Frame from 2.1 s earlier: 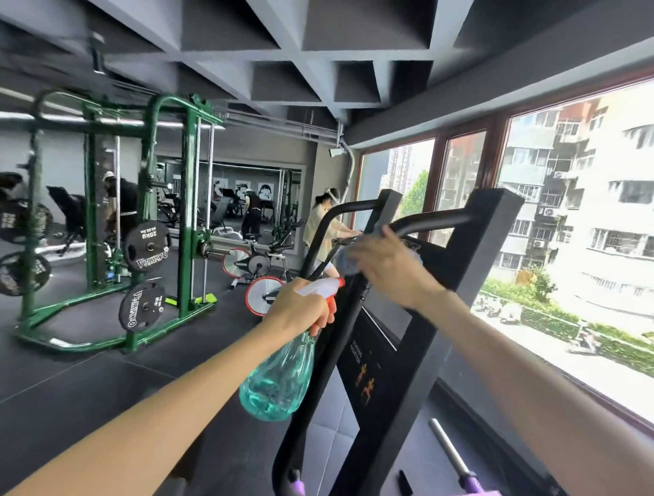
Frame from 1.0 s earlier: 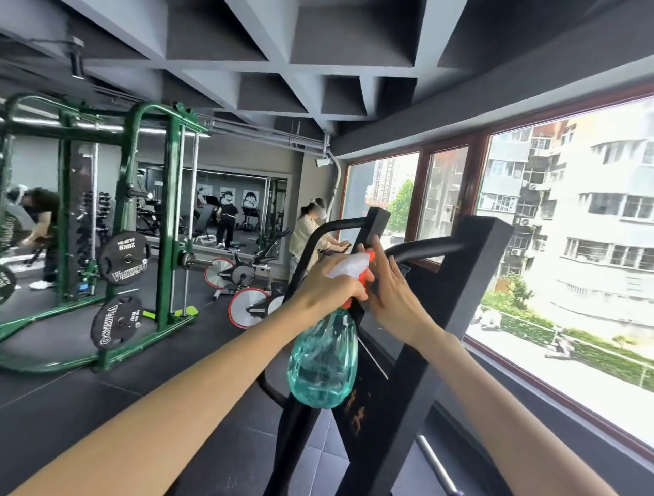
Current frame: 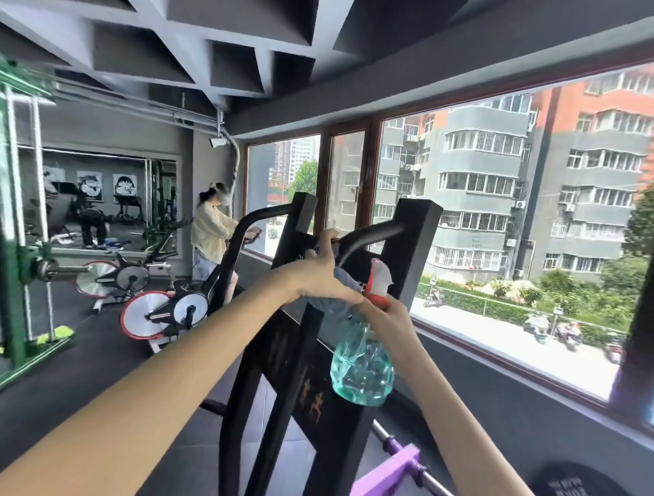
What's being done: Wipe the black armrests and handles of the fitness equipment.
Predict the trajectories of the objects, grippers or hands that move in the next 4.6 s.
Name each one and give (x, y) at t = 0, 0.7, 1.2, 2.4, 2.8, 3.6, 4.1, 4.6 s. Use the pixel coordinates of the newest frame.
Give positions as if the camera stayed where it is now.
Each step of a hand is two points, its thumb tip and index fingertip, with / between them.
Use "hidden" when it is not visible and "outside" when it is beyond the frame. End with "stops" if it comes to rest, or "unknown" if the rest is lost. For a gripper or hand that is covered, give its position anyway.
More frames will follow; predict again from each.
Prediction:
green spray bottle with white and orange trigger: (365, 348) (397, 325) (403, 335) (449, 300) (449, 293) (433, 297) (426, 301) (419, 305)
blue patterned cleaning cloth: (339, 291) (340, 286) (347, 277) (346, 261) (391, 248) (359, 257) (326, 294) (328, 275)
left hand: (367, 294)/(335, 236) (342, 277)/(311, 262) (346, 260)/(323, 253) (367, 248)/(338, 237) (413, 210)/(388, 211) (381, 247)/(369, 218) (338, 275)/(318, 265) (336, 252)/(322, 243)
right hand: (353, 299)/(354, 305) (372, 279)/(366, 272) (383, 288)/(375, 280) (438, 268)/(422, 261) (436, 257)/(427, 253) (421, 266)/(406, 269) (416, 276)/(393, 273) (408, 281)/(388, 279)

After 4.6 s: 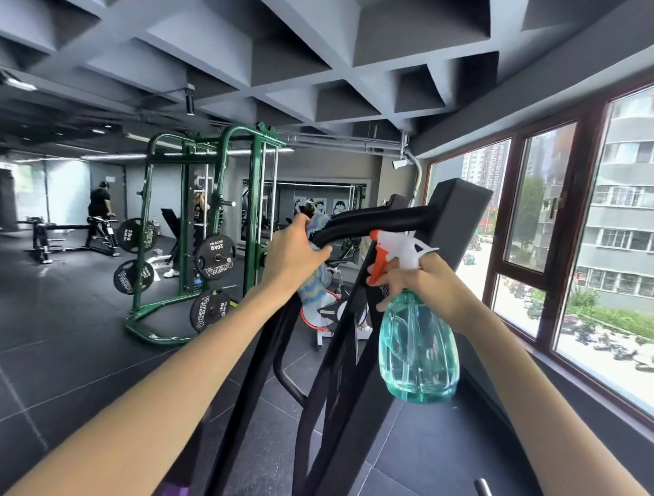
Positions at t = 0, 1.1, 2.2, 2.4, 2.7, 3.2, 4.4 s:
green spray bottle with white and orange trigger: (415, 330) (415, 336) (388, 383) stops
blue patterned cleaning cloth: (317, 268) (321, 250) (285, 334) (277, 360) (281, 352) (300, 302) (284, 341)
left hand: (331, 244)/(313, 232) (326, 254)/(314, 232) (288, 336)/(280, 320) (278, 363)/(272, 345) (282, 346)/(283, 324) (302, 302)/(291, 285) (288, 344)/(277, 328)
right hand: (387, 288)/(382, 285) (385, 291)/(388, 292) (354, 337)/(362, 331) (354, 339)/(365, 341) (356, 342)/(371, 346) (355, 342)/(373, 349) (351, 335)/(372, 339)

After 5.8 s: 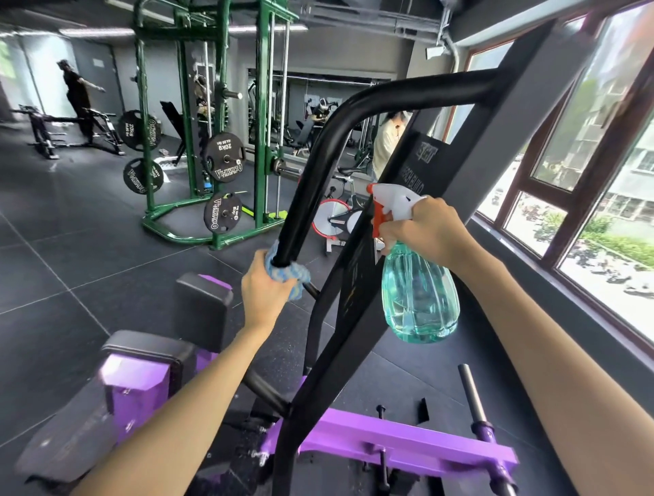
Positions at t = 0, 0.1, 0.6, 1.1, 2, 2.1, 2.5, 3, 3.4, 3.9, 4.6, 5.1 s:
green spray bottle with white and orange trigger: (417, 278) (417, 278) (417, 279) (395, 306) (400, 295) (393, 294) (387, 300) (382, 304) (368, 345) (368, 346) (376, 350) (458, 268)
blue patterned cleaning cloth: (288, 274) (277, 299) (295, 262) (282, 295) (316, 212) (315, 211) (274, 313) (252, 361) (253, 371) (281, 396) (289, 267) (367, 122)
left hand: (289, 280)/(278, 267) (275, 312)/(270, 296) (297, 264)/(289, 251) (283, 297)/(275, 282) (310, 216)/(299, 204) (315, 210)/(302, 198) (271, 318)/(267, 304) (248, 365)/(243, 349) (263, 370)/(251, 364) (284, 398)/(285, 393) (288, 266)/(282, 252) (364, 113)/(372, 86)
right hand: (383, 238)/(399, 244) (383, 239)/(401, 246) (383, 239)/(397, 243) (351, 281)/(336, 265) (364, 273)/(367, 270) (358, 266)/(360, 265) (346, 269)/(361, 270) (348, 277)/(373, 276) (347, 315)/(358, 317) (350, 316)/(367, 319) (349, 315)/(354, 310) (438, 215)/(442, 219)

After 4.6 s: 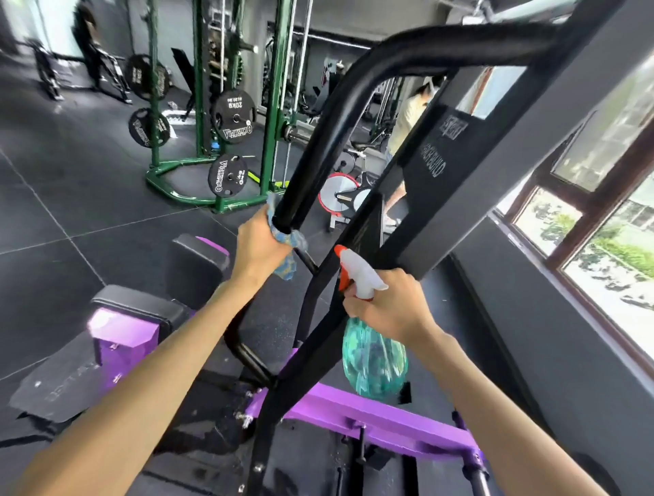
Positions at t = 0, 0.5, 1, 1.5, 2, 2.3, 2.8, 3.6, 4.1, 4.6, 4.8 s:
green spray bottle with white and orange trigger: (372, 337) (477, 261) (528, 247) (607, 279) (650, 288) (639, 295) (622, 302) (602, 303) (619, 274) (563, 300) (542, 313)
blue patterned cleaning cloth: (288, 239) (393, 80) (511, 69) (494, 76) (633, 23) (533, 142) (591, 96) (522, 121) (446, 203) (472, 164) (391, 289)
left hand: (287, 238)/(282, 221) (392, 68)/(405, 36) (486, 48)/(516, 31) (480, 61)/(512, 25) (607, 59)/outside (527, 169)/(514, 66) (646, 53)/(529, 30) (568, 123)/(488, 127) (478, 203)/(427, 192) (494, 180)/(461, 159) (407, 279)/(384, 274)
right hand: (347, 298)/(353, 293) (464, 198)/(466, 203) (533, 182)/(533, 107) (643, 189)/(610, 153) outside (643, 221)/outside (633, 246)/(617, 191) (609, 258)/(592, 188) (631, 229)/(614, 191) (559, 257)/(550, 209) (541, 272)/(518, 244)

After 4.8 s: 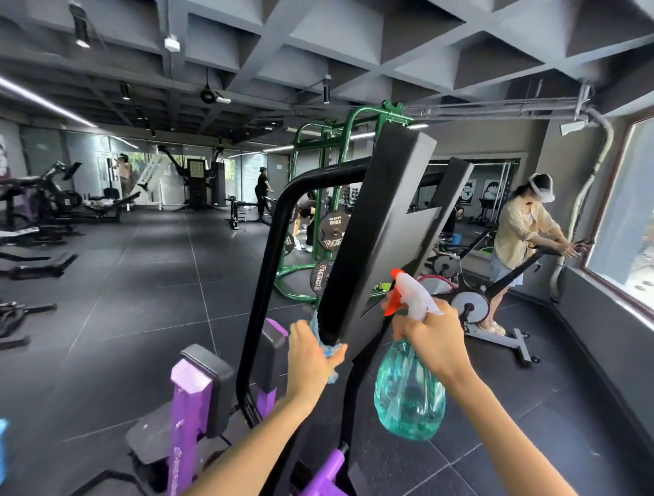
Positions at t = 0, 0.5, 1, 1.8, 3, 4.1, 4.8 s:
green spray bottle with white and orange trigger: (411, 370) (394, 363) (378, 344) (327, 335) (309, 356) (314, 351) (324, 357)
blue patterned cleaning cloth: (327, 348) (365, 280) (367, 268) (341, 322) (312, 389) (280, 444) (314, 389)
left hand: (347, 343)/(318, 332) (332, 253)/(339, 258) (325, 236)/(342, 261) (314, 287)/(337, 292) (300, 349)/(318, 343) (288, 410)/(294, 428) (313, 339)/(329, 357)
right hand: (400, 326)/(390, 303) (384, 327)/(378, 294) (378, 307)/(372, 287) (341, 298)/(327, 267) (314, 330)/(309, 305) (317, 335)/(303, 311) (320, 337)/(310, 316)

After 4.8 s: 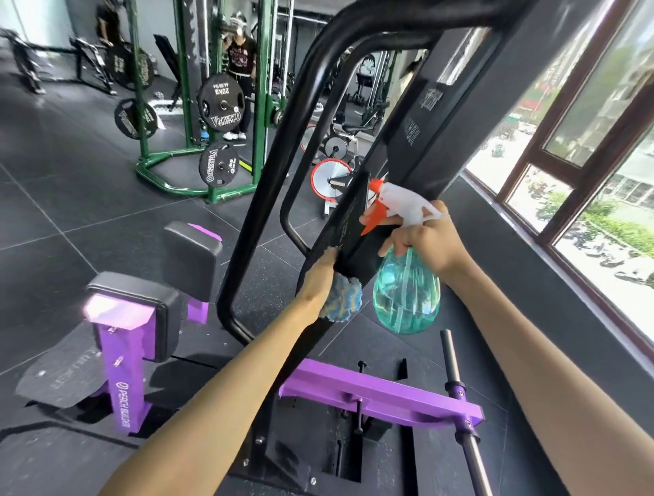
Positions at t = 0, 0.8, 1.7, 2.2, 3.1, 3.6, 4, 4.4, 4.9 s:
green spray bottle with white and orange trigger: (407, 271) (450, 270) (469, 253) (436, 257) (395, 202) (422, 216) (405, 226) (379, 215) (329, 166)
blue patterned cleaning cloth: (342, 298) (412, 189) (494, 174) (525, 148) (529, 109) (536, 81) outside outside (410, 34)
left hand: (335, 248)/(346, 263) (408, 208)/(385, 170) (518, 276)/(494, 211) (481, 203)/(467, 189) (418, 147)/(419, 146) (423, 144)/(430, 173) (413, 156)/(388, 173) (374, 135)/(373, 150) (329, 74)/(326, 94)
right hand: (396, 251)/(372, 227) (455, 238)/(450, 144) (476, 198)/(503, 113) (471, 168)/(441, 126) (519, 118)/(516, 145) (518, 95)/(530, 55) (543, 11)/outside (470, 3)/outside (442, 3)/outside

